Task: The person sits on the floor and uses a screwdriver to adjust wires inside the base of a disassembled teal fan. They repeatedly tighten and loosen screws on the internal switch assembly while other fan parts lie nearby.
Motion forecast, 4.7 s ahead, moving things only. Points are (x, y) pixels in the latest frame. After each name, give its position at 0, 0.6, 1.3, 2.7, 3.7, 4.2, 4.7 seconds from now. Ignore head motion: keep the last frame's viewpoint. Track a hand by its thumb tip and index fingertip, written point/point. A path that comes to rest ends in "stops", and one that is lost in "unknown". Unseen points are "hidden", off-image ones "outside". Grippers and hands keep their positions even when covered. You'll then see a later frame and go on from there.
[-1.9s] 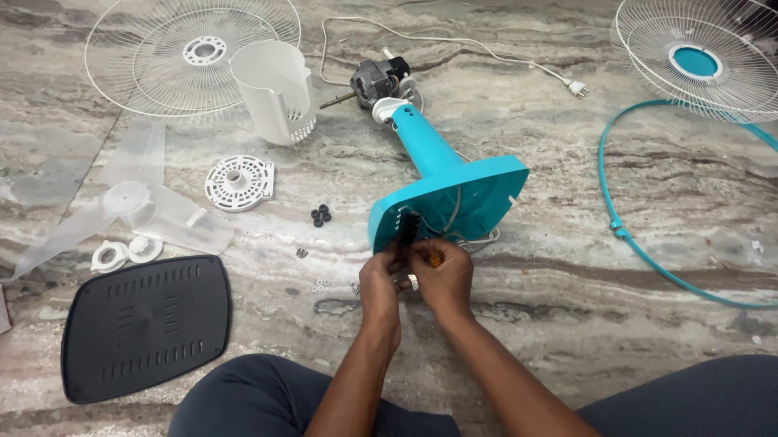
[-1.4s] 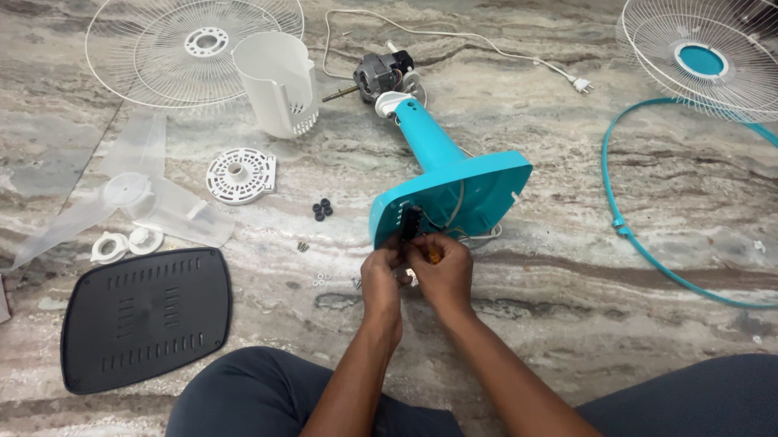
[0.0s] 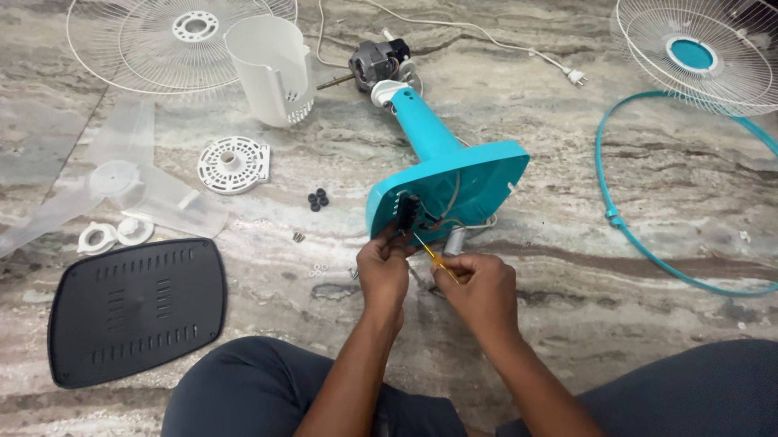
yellow-handled screwdriver: (438, 261) (431, 270) (432, 270) (431, 271) (425, 274) stops
right hand: (436, 271)/(445, 264) (431, 278)/(438, 270) (431, 279)/(437, 271) (430, 280)/(439, 259) (424, 286)/(433, 276) (423, 277)/(426, 275) (422, 288)/(429, 269)

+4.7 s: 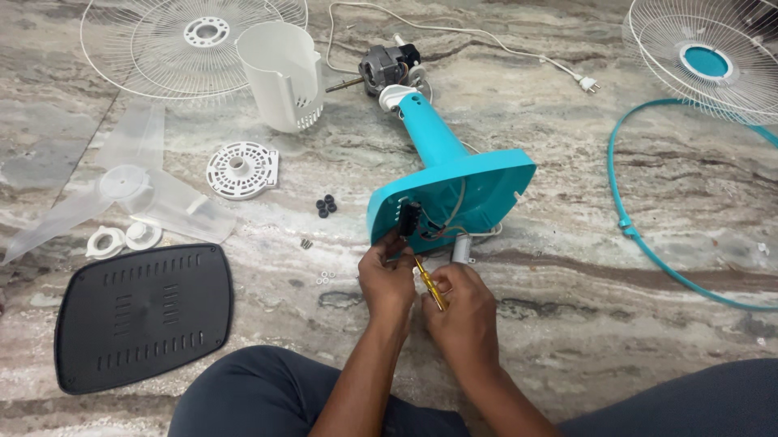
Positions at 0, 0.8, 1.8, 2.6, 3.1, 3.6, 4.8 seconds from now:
left hand: (410, 252)/(396, 231) (405, 250)/(394, 227) (374, 234)/(356, 230) (407, 249)/(371, 228) (407, 251)/(371, 229) (403, 253)/(372, 231) (398, 245)/(373, 231)
right hand: (427, 296)/(434, 276) (424, 278)/(428, 273) (419, 286)/(423, 268) (419, 276)/(420, 272) (418, 289)/(423, 284) (417, 305)/(431, 282) (411, 301)/(421, 300)

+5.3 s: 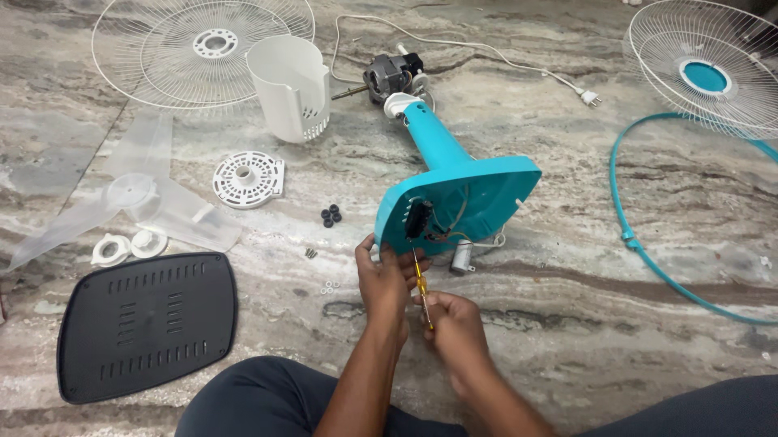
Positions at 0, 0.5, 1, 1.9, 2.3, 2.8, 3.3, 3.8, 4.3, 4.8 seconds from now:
right hand: (426, 298)/(412, 303) (432, 291)/(427, 294) (418, 295)/(424, 295) (431, 285)/(419, 297) (429, 284)/(434, 281) (428, 288)/(432, 277) (430, 285)/(417, 293) (425, 287)/(431, 280) (430, 296)/(439, 291) (428, 293)/(437, 287)

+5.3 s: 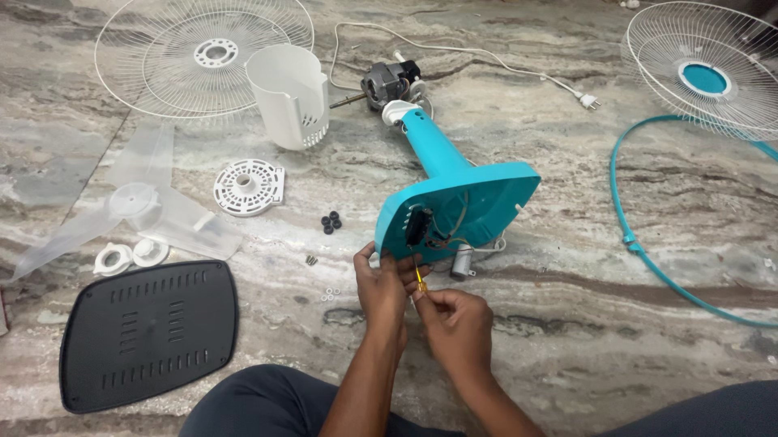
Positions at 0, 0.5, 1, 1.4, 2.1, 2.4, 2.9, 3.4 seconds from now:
right hand: (416, 294)/(421, 299) (412, 299)/(422, 292) (421, 291)/(425, 295) (430, 287)/(417, 296) (431, 292)/(437, 277) stops

